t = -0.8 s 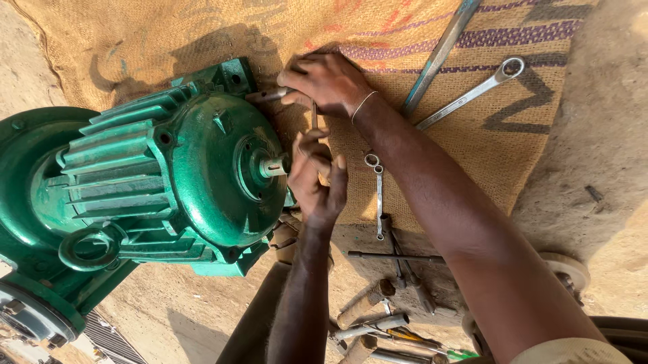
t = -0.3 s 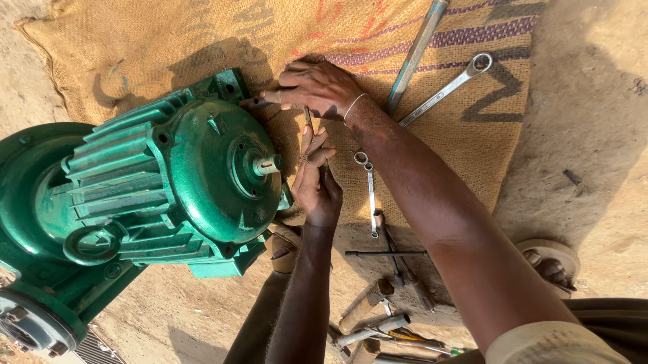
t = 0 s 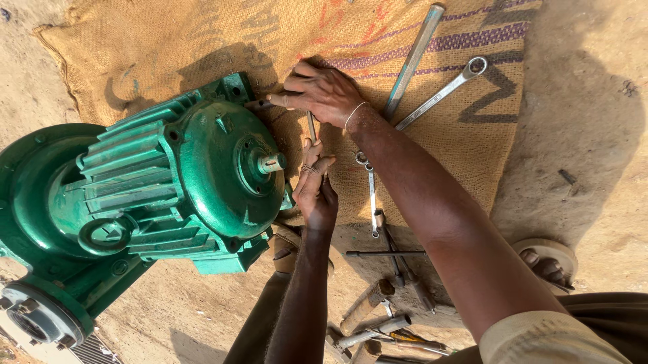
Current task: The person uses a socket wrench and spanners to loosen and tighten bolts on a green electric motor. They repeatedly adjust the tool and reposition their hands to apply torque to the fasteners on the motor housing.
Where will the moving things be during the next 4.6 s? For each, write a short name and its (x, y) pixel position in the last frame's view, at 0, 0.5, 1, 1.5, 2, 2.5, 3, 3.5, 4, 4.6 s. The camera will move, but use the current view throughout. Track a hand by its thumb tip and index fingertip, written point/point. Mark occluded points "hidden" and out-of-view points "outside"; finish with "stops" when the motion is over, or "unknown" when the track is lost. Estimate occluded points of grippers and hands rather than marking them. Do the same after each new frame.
steel socket wrench with sliding crossbar: (307, 113) (291, 100) (301, 74) (294, 78) (292, 79) (310, 105) (318, 98) (283, 76) (302, 70) (298, 73)
left hand: (321, 170)/(330, 157) (310, 140)/(315, 129) (289, 70)/(282, 49) (277, 2)/outside outside/(276, 3) (346, 158)/(342, 150) (355, 149)/(350, 134) (236, 35)/outside (281, 16)/outside outside
right hand: (304, 102)/(269, 98) (292, 92)/(265, 75) (304, 93)/(306, 93) (274, 101)/(293, 90) (274, 100)/(279, 97) (302, 106)/(283, 94) (317, 68)/(289, 76) (268, 98)/(285, 97) (280, 95)/(276, 90) (272, 90)/(284, 99)

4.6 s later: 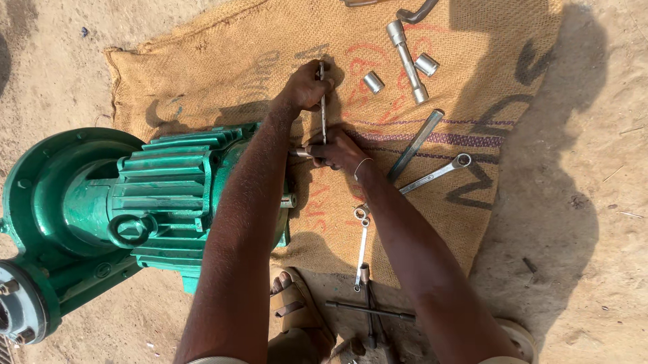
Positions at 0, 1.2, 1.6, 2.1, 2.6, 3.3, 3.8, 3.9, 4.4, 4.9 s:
steel socket wrench with sliding crossbar: (322, 135) (321, 142) (312, 144) (325, 137) (315, 144) (316, 145) (314, 176) (306, 170) (314, 171) (343, 124)
left hand: (340, 81)/(335, 61) (336, 103)/(340, 82) (300, 95)/(311, 129) (334, 216)/(334, 211) (178, 172)/(167, 161) (175, 179)/(174, 174) (174, 181)/(176, 176) (173, 182)/(176, 176) (177, 181)/(179, 177) (173, 188)/(178, 179)
right hand: (297, 144)/(305, 153) (295, 143)/(296, 147) (301, 150)/(304, 151) (320, 138)/(309, 129) (303, 151)/(302, 152) (302, 156)/(303, 157) (319, 163)/(290, 156) (318, 166)/(292, 157) (320, 168)/(308, 166) (346, 137)/(339, 125)

